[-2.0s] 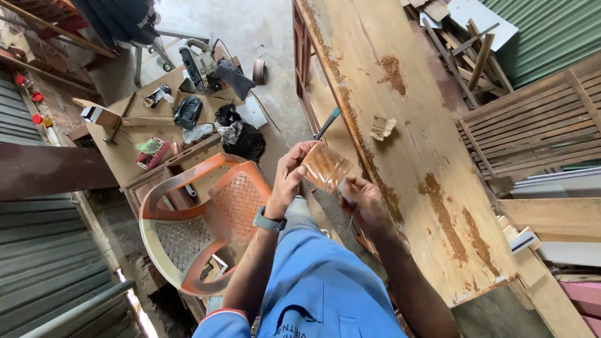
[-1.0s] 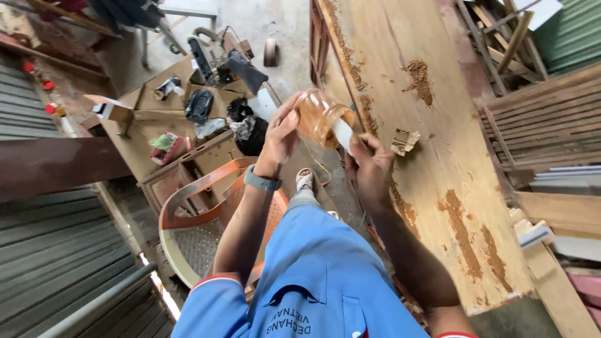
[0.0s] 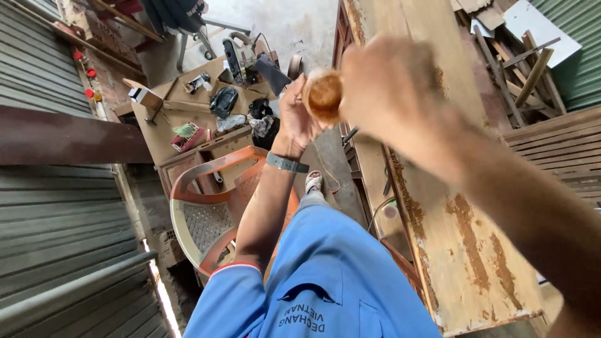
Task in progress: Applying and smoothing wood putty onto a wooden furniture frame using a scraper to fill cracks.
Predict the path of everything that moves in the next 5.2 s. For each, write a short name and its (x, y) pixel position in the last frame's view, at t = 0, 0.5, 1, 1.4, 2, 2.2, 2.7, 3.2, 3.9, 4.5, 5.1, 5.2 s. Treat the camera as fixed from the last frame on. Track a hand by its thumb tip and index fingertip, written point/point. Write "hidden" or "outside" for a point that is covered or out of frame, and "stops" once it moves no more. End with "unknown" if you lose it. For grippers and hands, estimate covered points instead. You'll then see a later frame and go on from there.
clear plastic jar of brown wood putty: (324, 95) (319, 80) (303, 93) (290, 104) (274, 92) (271, 94) (275, 92) (273, 88) (261, 81) (273, 84) (300, 108) (294, 112)
flat white putty scraper: (338, 72) (335, 60) (316, 70) (301, 77) (280, 89) hidden hidden hidden (292, 93) (301, 108) (308, 141) (319, 141)
left hand: (302, 77)/(327, 76) (296, 78)/(323, 71) (295, 82)/(318, 95) (287, 80)/(304, 86) (252, 83)/(277, 63) (262, 105)/(282, 68) (249, 78)/(275, 54) (245, 73)/(273, 62) (230, 70)/(256, 60) (245, 79)/(271, 58) (279, 104)/(296, 84) (266, 108)/(280, 93)
right hand: (355, 86)/(376, 90) (365, 55)/(368, 76) (289, 83)/(323, 105) (306, 97)/(323, 100) (289, 88)/(299, 98) (288, 99)/(295, 103) (305, 90)/(310, 89) (303, 89)/(316, 97) (305, 99)/(309, 113) (307, 106)/(313, 126) (314, 143)/(318, 151) (324, 147)/(330, 158)

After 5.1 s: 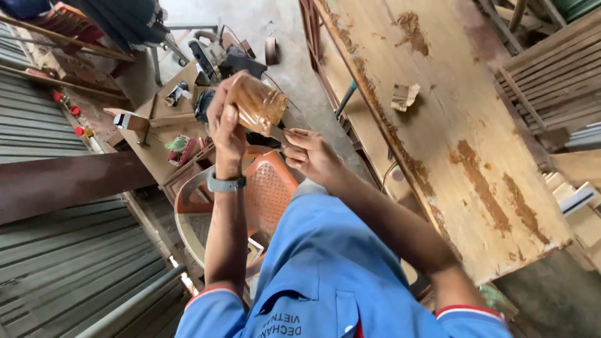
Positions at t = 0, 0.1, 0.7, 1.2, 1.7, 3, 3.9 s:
clear plastic jar of brown wood putty: (255, 103) (255, 108) (254, 136) (271, 127) (277, 127) (270, 137) (271, 139)
flat white putty scraper: (278, 134) (290, 130) (333, 120) (359, 25) outside outside outside
left hand: (229, 106)/(246, 79) (223, 112)/(236, 91) (230, 141)/(253, 134) (251, 129)/(263, 125) (260, 125)/(273, 125) (252, 130)/(266, 141) (254, 130)/(267, 142)
right hand: (285, 135)/(291, 142) (298, 136)/(306, 145) (349, 131)/(346, 138) (367, 36)/(359, 41) outside outside outside

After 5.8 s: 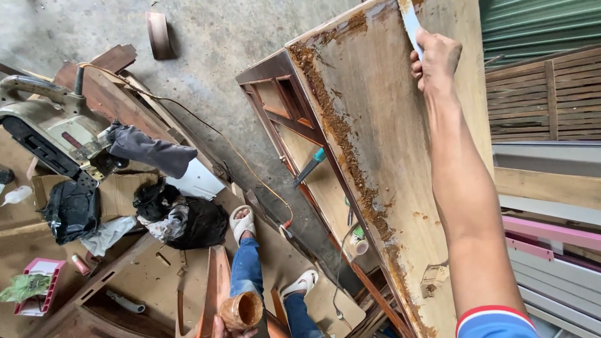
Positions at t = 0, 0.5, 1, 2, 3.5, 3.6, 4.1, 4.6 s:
clear plastic jar of brown wood putty: (240, 311) (245, 311) (243, 312) (239, 314) (271, 237) (276, 246) (293, 264) outside
flat white putty scraper: (411, 23) (412, 17) (418, 17) (433, 18) (317, 289) (317, 287) (334, 293) outside
left hand: (216, 309)/(235, 308) (224, 320)/(231, 314) unknown
right hand: (417, 32)/(419, 45) (422, 14)/(423, 25) unknown

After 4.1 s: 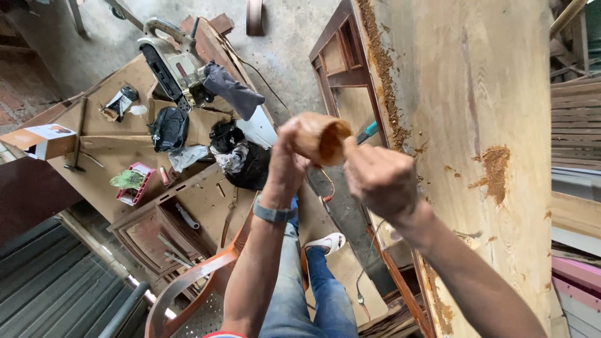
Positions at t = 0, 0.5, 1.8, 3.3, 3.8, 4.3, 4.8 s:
clear plastic jar of brown wood putty: (319, 139) (351, 170) outside outside outside outside (275, 276)
flat white putty scraper: (342, 134) (391, 196) hidden outside outside outside (431, 287)
left hand: (295, 115)/(310, 121) (318, 142)/(348, 146) outside outside unknown
right hand: (353, 155)/(348, 143) (410, 236)/(407, 215) unknown

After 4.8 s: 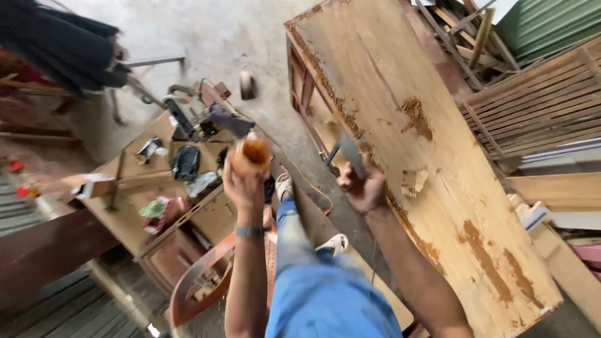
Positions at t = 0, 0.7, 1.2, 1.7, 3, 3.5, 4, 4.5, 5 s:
clear plastic jar of brown wood putty: (251, 157) (254, 189) (253, 194) (256, 198) (260, 206) (260, 209) (260, 214) stops
flat white putty scraper: (348, 150) (363, 16) (363, 8) (361, 6) outside outside (353, 4) (352, 4) (347, 10)
left hand: (237, 156)/(237, 149) (240, 188)/(249, 188) (239, 191)/(246, 195) (242, 194)/(250, 200) (245, 201)/(256, 207) (245, 203)/(254, 210) (244, 208)/(252, 214) (249, 210)/(258, 217) (248, 210)/(254, 215)
right hand: (362, 150)/(355, 156) (367, 28)/(364, 22) (371, 14)/(367, 7) (371, 21)/(368, 7) (346, 4)/(340, 15) (344, 13)/(349, 3) (355, 14)/(357, 0) (358, 15)/(358, 6) (354, 19)/(354, 15)

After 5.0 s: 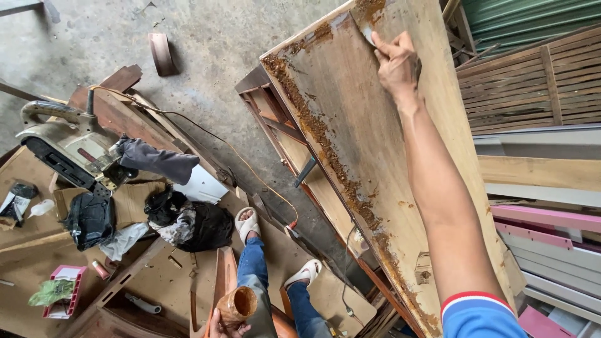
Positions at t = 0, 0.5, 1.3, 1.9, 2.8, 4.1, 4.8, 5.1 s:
clear plastic jar of brown wood putty: (238, 305) (239, 306) (238, 306) (235, 308) (242, 302) outside outside outside
flat white putty scraper: (364, 28) (367, 24) (372, 24) (391, 14) (353, 201) outside outside outside
left hand: (215, 306)/(222, 303) (217, 307)/(228, 304) (217, 310)/(225, 305) (213, 308)/(224, 307) (224, 306)/(234, 298) outside outside outside
right hand: (375, 47)/(374, 40) (375, 50)/(378, 35) (380, 41)/(379, 26) (404, 16)/(405, 25) (351, 218)/(348, 215) outside outside outside

